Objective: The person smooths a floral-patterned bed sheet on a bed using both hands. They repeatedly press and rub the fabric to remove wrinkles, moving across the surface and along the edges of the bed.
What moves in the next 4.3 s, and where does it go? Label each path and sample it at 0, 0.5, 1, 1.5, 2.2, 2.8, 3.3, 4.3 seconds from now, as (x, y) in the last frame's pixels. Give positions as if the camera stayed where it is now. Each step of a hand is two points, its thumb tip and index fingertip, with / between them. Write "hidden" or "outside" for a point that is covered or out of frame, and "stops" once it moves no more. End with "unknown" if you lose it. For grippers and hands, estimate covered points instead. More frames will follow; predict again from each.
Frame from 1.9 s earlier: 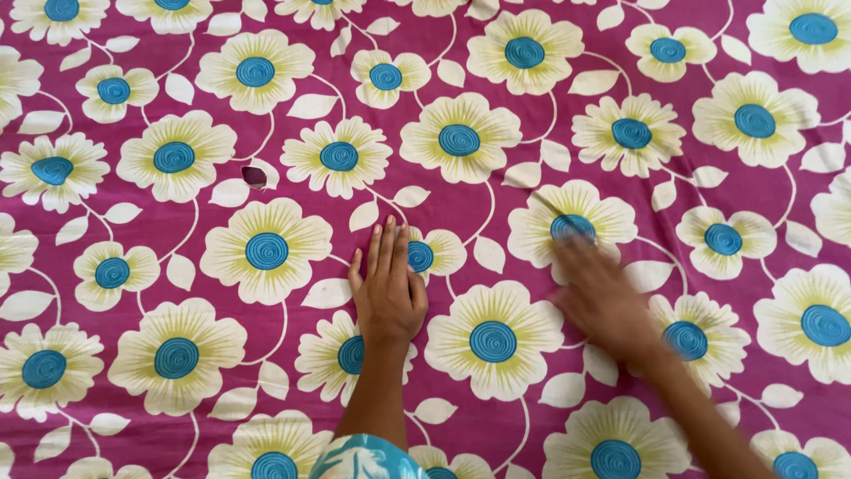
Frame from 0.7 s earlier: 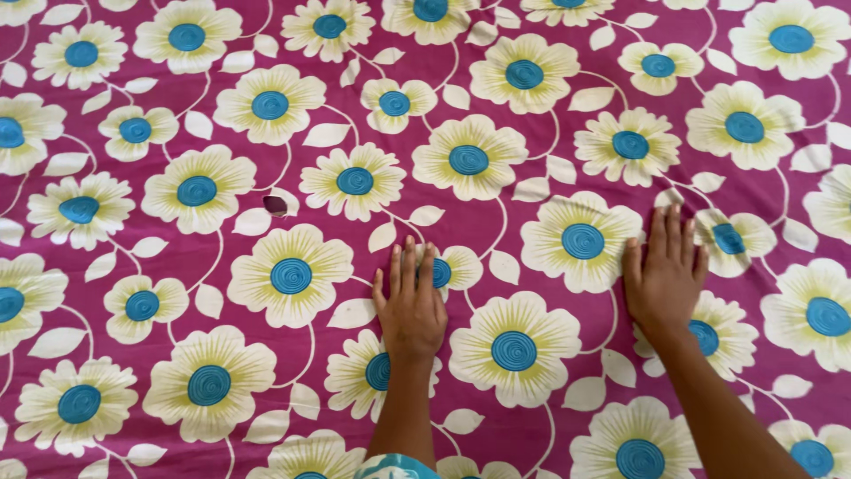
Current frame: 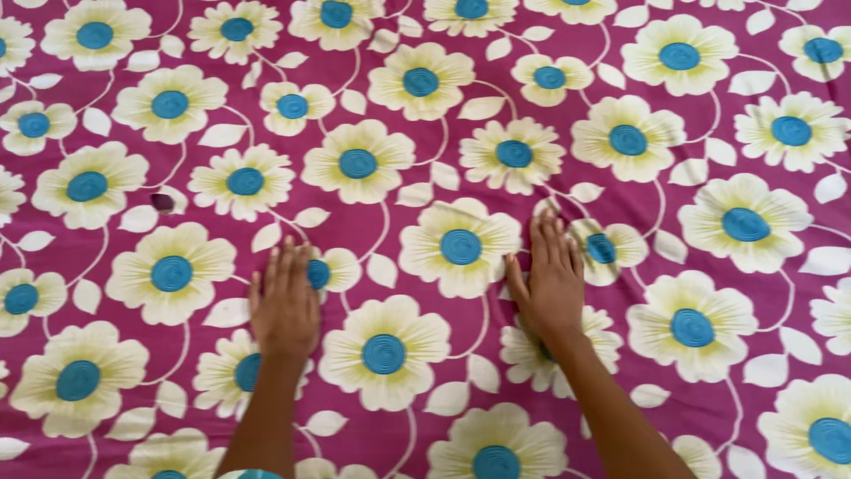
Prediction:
magenta floral bed sheet: (425, 239) (538, 248) (578, 242) (615, 234) (633, 236) (636, 230) (638, 231) (640, 212)
left hand: (312, 283)/(305, 243) (380, 284)/(334, 272) outside/(820, 236) (557, 244)/(506, 234) (588, 245)/(541, 228) outside (756, 268)/(751, 221) (756, 268)/(750, 218)
right hand: (515, 255)/(538, 216) (785, 290)/(805, 246) (816, 287)/(832, 244) (817, 278)/(834, 238) (826, 284)/(841, 242) (809, 285)/(846, 241) (829, 281)/(846, 239) outside

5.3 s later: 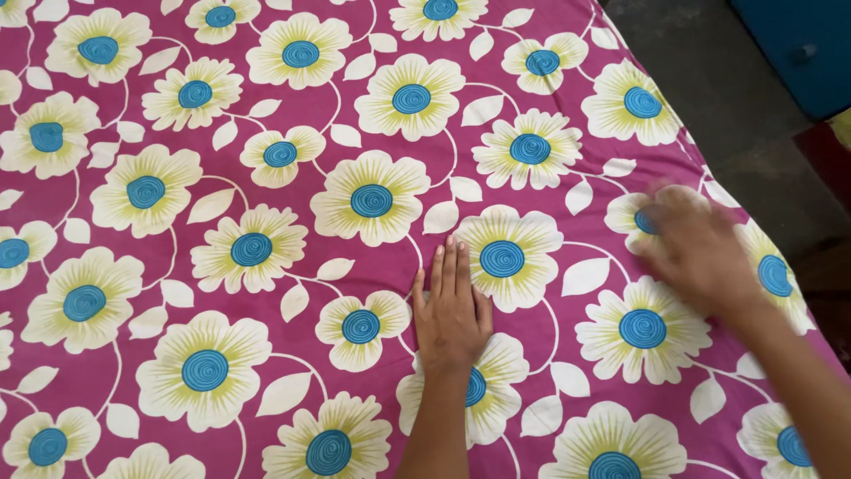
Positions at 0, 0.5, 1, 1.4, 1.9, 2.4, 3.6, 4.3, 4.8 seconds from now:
magenta floral bed sheet: (370, 253) (391, 255) (375, 241) (373, 240) (369, 237) (369, 238) (376, 253) (365, 243) (363, 241)
right hand: (643, 245)/(648, 204) (495, 280)/(480, 229) (612, 188)/(619, 157) (590, 197)/(616, 155) (501, 297)/(485, 246) (603, 268)/(588, 230) (711, 204)/(750, 182) (659, 189)/(688, 160) (401, 267)/(396, 220)

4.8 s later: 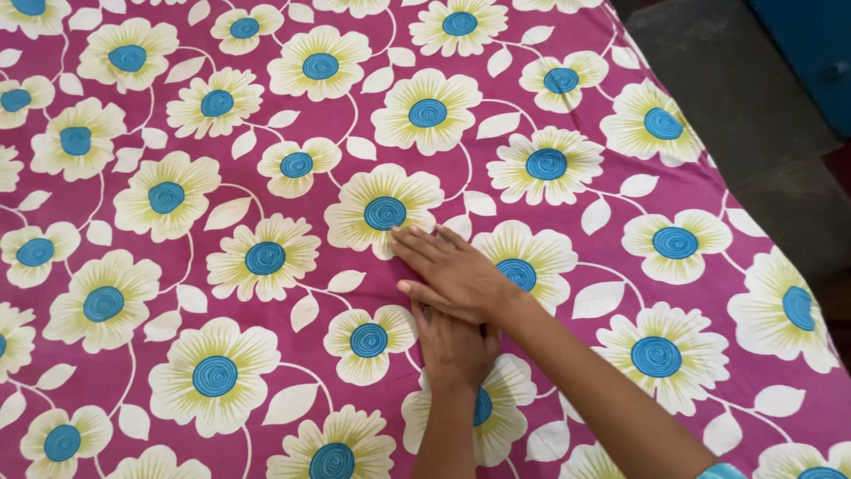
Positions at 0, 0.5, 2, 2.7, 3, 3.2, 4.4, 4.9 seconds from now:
magenta floral bed sheet: (375, 253) (363, 250) (324, 295) (203, 142) stops
left hand: (493, 317)/(464, 271) (479, 309)/(447, 263) (475, 327)/(451, 284) (294, 453)/(266, 388) outside/(19, 446) unknown
right hand: (413, 284)/(408, 236) (677, 191)/(701, 173) (474, 336)/(480, 293) outside/(343, 432) outside unknown

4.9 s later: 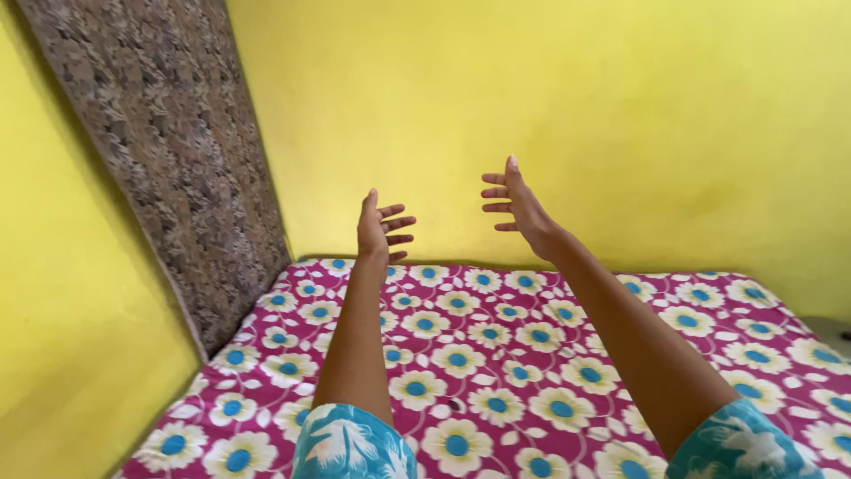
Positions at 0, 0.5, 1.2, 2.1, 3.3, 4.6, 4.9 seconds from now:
magenta floral bed sheet: (499, 373) (499, 373) (499, 373) (499, 373) (306, 339) (322, 349) (312, 345)
left hand: (374, 191)/(405, 208) (301, 201)/(337, 218) (264, 219)/(294, 231) (208, 313)/(199, 314) (223, 367)/(224, 349) stops
right hand: (512, 163)/(485, 181) (414, 178)/(399, 195) (351, 189)/(340, 209) (227, 280)/(242, 289) (227, 363)/(236, 347) (374, 344)/(389, 337) (236, 385)/(237, 367)

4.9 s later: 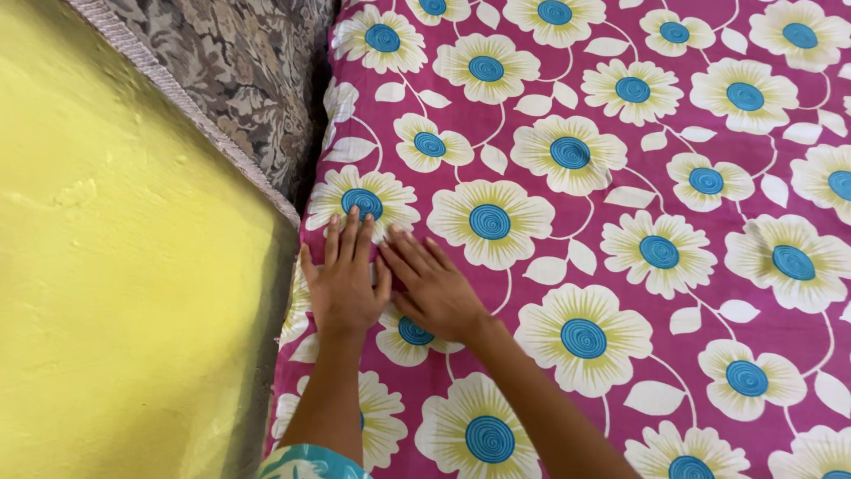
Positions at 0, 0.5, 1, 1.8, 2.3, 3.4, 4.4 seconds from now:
magenta floral bed sheet: (578, 239) (569, 245) (568, 247) (567, 236) (571, 244) (564, 263) (622, 289)
left hand: (376, 261)/(365, 219) (366, 262)/(355, 219) (365, 264)/(354, 222) (358, 269)/(347, 226) (353, 269)/(342, 226) (303, 265)/(292, 223) (673, 311)/(639, 266)
right hand: (408, 293)/(400, 254) (617, 224)/(641, 192) (509, 278)/(507, 239) (501, 259)/(504, 218) (524, 242)/(531, 219) (499, 288)/(502, 240) (795, 311)/(812, 272)

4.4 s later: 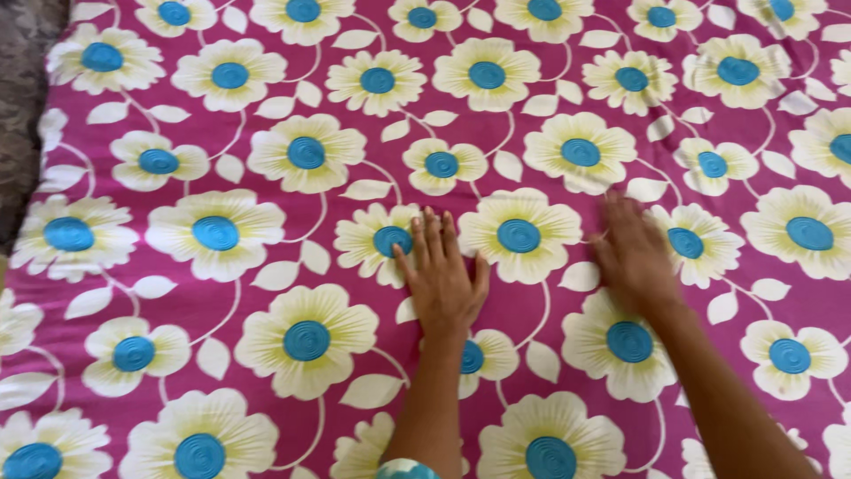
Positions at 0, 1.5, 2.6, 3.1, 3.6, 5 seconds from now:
magenta floral bed sheet: (441, 239) (470, 240) (476, 236) (464, 236) (484, 245) (609, 262)
left hand: (479, 252)/(448, 215) (460, 267)/(455, 226) (449, 266)/(444, 224) (435, 266)/(430, 226) (441, 267)/(436, 227) (547, 307)/(525, 267)
right hand: (592, 242)/(609, 205) (668, 231)/(695, 195) (531, 295)/(522, 249) (692, 222)/(754, 209) (522, 278)/(530, 230) (606, 320)/(599, 273)

